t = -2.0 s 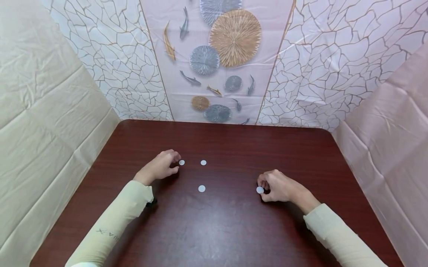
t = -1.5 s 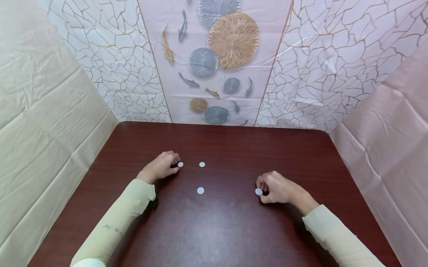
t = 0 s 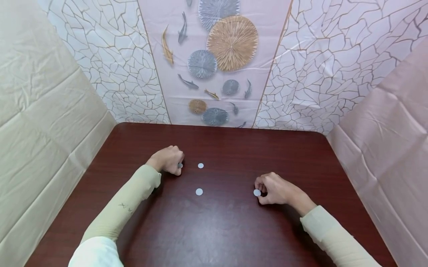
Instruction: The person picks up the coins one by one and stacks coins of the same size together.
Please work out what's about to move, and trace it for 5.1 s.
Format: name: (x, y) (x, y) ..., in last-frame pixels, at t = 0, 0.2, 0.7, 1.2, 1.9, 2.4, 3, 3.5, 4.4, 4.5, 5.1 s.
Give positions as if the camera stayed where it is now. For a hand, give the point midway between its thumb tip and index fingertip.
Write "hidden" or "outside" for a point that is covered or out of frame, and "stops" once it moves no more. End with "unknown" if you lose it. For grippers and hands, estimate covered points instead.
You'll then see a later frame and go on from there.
small silver coin: (180, 165) (180, 166) (177, 174) (168, 185) (162, 190) stops
left hand: (182, 167) (182, 167) (178, 173) (170, 185) (163, 189) stops
right hand: (263, 193) (263, 193) (262, 193) (262, 193) (262, 193) (262, 192) (247, 179) (219, 169) (205, 164) stops

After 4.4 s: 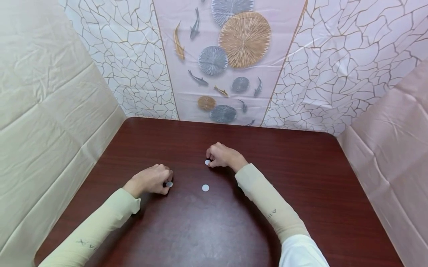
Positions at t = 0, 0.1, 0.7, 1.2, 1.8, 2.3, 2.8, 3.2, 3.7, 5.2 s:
small silver coin: (207, 162) (207, 162) (206, 162) (207, 162) (205, 163) (197, 168) (186, 174) (178, 179) (173, 182) (170, 183)
right hand: (213, 161) (212, 161) (212, 163) (213, 164) (211, 163) (203, 168) (193, 174) (186, 180) (182, 183) (178, 184)

